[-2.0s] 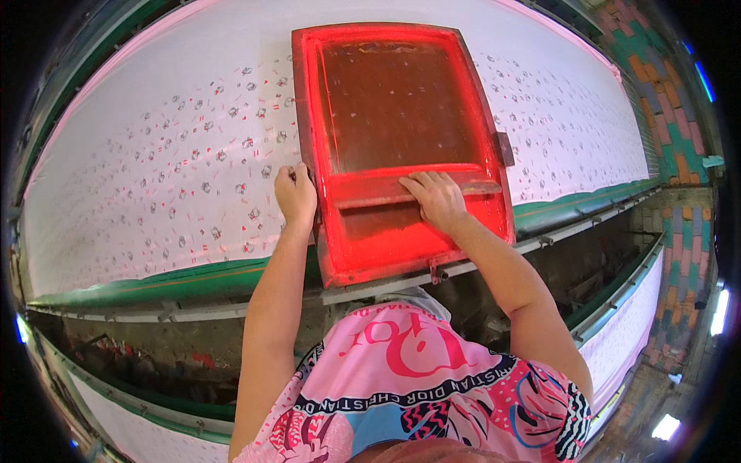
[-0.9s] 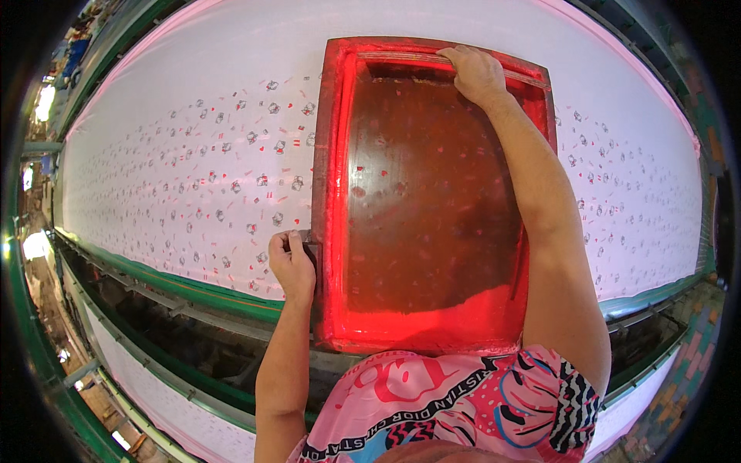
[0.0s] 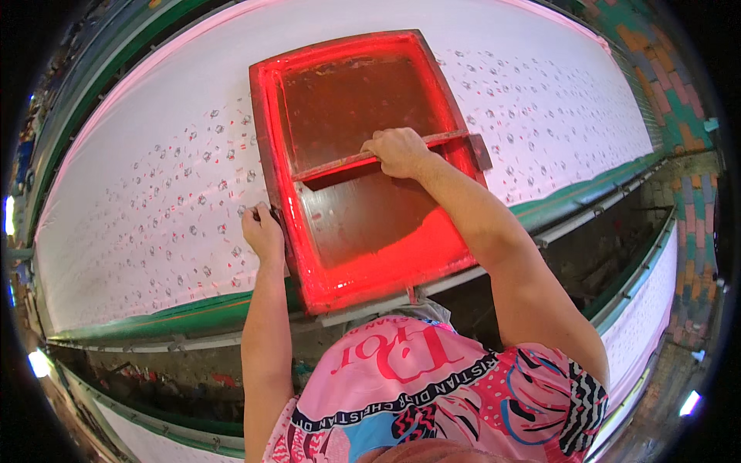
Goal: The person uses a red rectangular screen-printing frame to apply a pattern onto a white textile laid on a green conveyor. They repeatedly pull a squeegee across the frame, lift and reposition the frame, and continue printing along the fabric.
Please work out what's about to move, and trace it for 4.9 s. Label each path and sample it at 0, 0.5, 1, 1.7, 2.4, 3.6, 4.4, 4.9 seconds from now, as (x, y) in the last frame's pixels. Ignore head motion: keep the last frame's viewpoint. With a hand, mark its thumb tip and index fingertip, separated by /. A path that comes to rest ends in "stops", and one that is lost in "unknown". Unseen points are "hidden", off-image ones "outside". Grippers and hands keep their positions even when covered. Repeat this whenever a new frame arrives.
red screen-printing frame: (368, 162) (375, 170) (376, 163) (360, 161) (384, 158) (558, 124) (540, 128) (553, 132)
ink-stained wooden squeegee: (382, 155) (406, 249) (408, 259) (380, 265) (404, 266) (573, 197) (555, 206) (585, 193)
left hand: (260, 203)/(263, 212) (267, 194)/(267, 200) (259, 193)/(257, 200) (242, 209)/(242, 219) (246, 204)/(246, 217) (486, 142)/(487, 147) (500, 142)/(500, 150) (507, 137)/(496, 144)
right hand: (383, 157)/(369, 154) (409, 251)/(394, 242) (394, 286)/(393, 260) (480, 192)/(484, 170) (483, 160)/(474, 149) (600, 133)/(594, 128) (600, 176)/(602, 162) (591, 198)/(585, 188)

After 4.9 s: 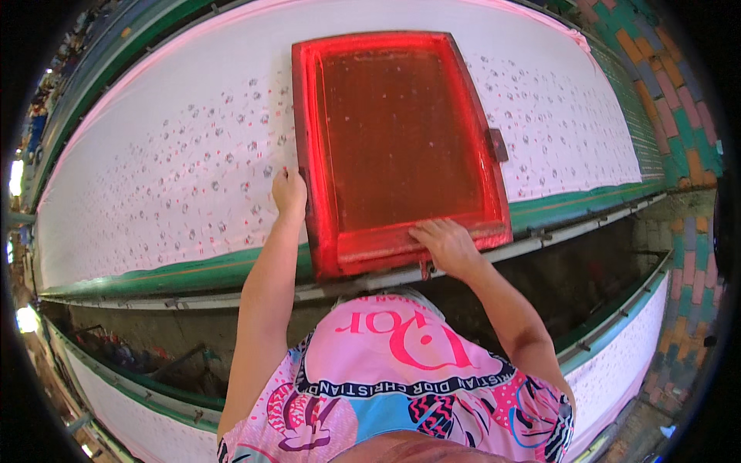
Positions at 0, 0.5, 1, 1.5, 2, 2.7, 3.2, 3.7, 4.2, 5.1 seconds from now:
red screen-printing frame: (397, 148) (395, 151) (394, 145) (389, 141) (387, 137) (391, 144) (397, 149) (401, 150) (396, 147) (402, 145)
ink-stained wooden squeegee: (415, 238) (415, 241) (402, 150) (381, 64) (383, 48) (393, 97) (414, 183) (420, 231) (420, 241) (412, 246)
left hand: (290, 166)/(292, 173) (298, 158)/(301, 169) (291, 168)/(295, 179) (283, 180)/(285, 188) (282, 183)/(282, 190) (283, 175)/(286, 184) (290, 162)/(291, 171) (293, 154)/(292, 164) (279, 160)/(276, 166) (270, 171)/(266, 182)
right hand: (431, 246)/(416, 232) (427, 256)/(413, 235) (404, 156)/(390, 144) (385, 69)/(370, 61) (388, 49)/(373, 42) (395, 99)/(385, 97) (414, 188)/(403, 180) (420, 234)/(408, 223) (406, 272)/(407, 242) (485, 159)/(488, 143)

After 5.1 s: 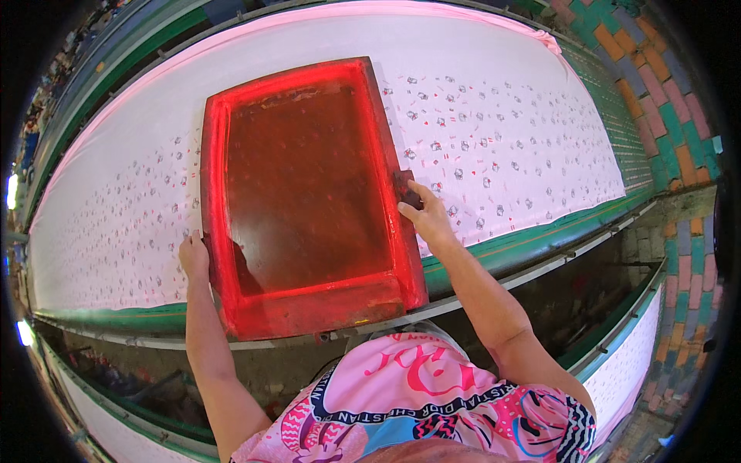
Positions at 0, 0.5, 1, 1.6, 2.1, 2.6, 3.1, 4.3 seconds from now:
red screen-printing frame: (308, 197) (317, 190) (459, 160) (532, 161) (511, 159) (516, 161) (533, 165) (519, 158)
ink-stained wooden squeegee: (322, 303) (319, 297) (467, 248) (543, 239) (525, 242) (555, 234) (553, 234) (503, 88)
left hand: (194, 229)/(196, 237) (193, 225)/(198, 232) (313, 177)/(321, 186) (441, 176)/(442, 182) (454, 175)/(454, 183) (450, 174)/(437, 181) (473, 164)/(461, 173) (461, 184)/(455, 192)
right hand: (400, 204)/(410, 183) (404, 192)/(408, 169) (533, 156)/(526, 147) (583, 168)/(578, 161) (581, 188)/(586, 175) (571, 249)/(565, 239) (565, 241)/(555, 230) (507, 90)/(495, 81)

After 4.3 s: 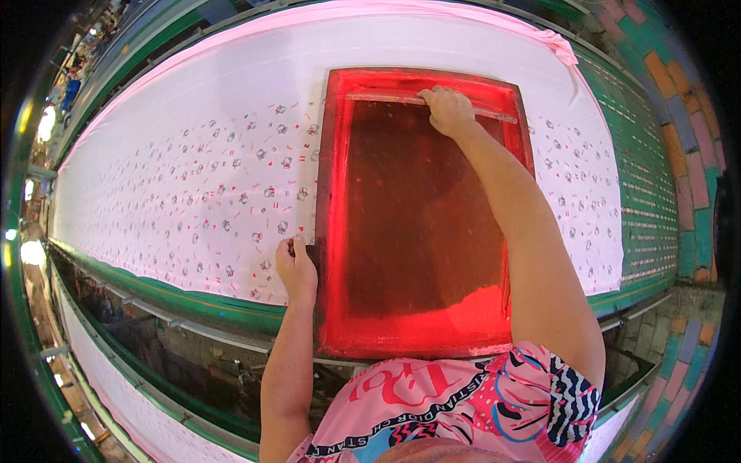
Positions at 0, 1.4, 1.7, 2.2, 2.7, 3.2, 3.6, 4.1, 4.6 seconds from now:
red screen-printing frame: (421, 211) (428, 218) (432, 226) (420, 210) (410, 205) (437, 219) (440, 217) (565, 219) (619, 226)
ink-stained wooden squeegee: (434, 105) (443, 259) (434, 321) (433, 328) (391, 303) (420, 324) (419, 325) (546, 296) (607, 298)
left hand: (298, 237)/(300, 242) (308, 220)/(305, 220) (312, 214)/(310, 217) (294, 207)/(290, 204) (285, 215)/(278, 222) (286, 219)/(280, 225) (277, 218)/(279, 225) (431, 192)/(433, 197) (556, 226)/(554, 228)
right hand: (438, 108)/(423, 95) (444, 265)/(434, 254) (434, 325)/(427, 312) (412, 357)/(418, 330) (520, 282)/(537, 261) (521, 256)/(527, 236) (534, 259)/(534, 240) (620, 237)/(618, 227) (650, 243)/(649, 237)

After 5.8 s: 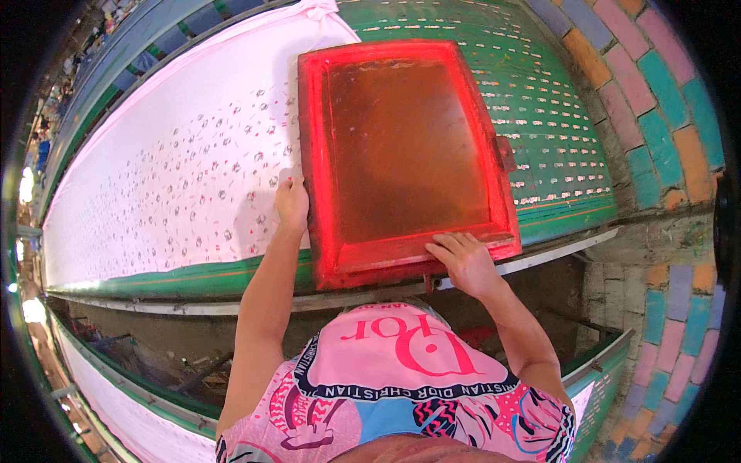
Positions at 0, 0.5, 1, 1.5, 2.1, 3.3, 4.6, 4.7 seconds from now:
ink-stained wooden squeegee: (424, 248) (426, 253) (414, 173) (393, 80) (394, 57) (430, 242) (424, 244) (424, 243)
left hand: (297, 176)/(299, 183) (307, 169)/(305, 178) (305, 174)/(307, 183) (292, 187)/(294, 192) (288, 196)/(288, 201) (299, 167)/(297, 172) (290, 174)/(288, 187) (289, 175)/(285, 187)
right hand: (445, 262)/(432, 244) (436, 264)/(418, 247) (419, 178)/(402, 165) (395, 82)/(382, 74) (393, 59)/(381, 53) (418, 262)/(419, 240) (520, 181)/(507, 165) (524, 182)/(509, 167)

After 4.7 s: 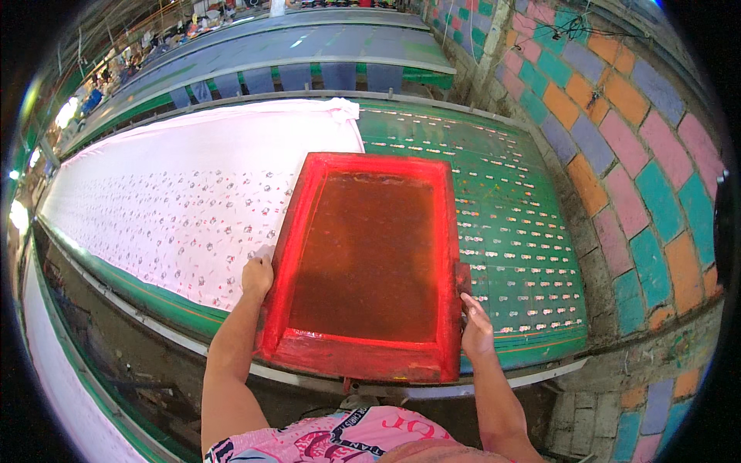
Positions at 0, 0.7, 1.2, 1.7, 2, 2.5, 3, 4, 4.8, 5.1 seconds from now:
red screen-printing frame: (367, 264) (490, 284) (599, 398) outside outside outside outside outside outside outside
ink-stained wooden squeegee: (361, 350) (437, 363) (540, 420) outside outside outside outside outside outside outside
left hand: (265, 255)/(261, 264) (344, 207)/(356, 227) (582, 271)/(570, 283) (641, 407)/(627, 411) outside outside outside outside outside outside
right hand: (472, 310)/(464, 295) (569, 359)/(565, 332) outside/(601, 455) unknown

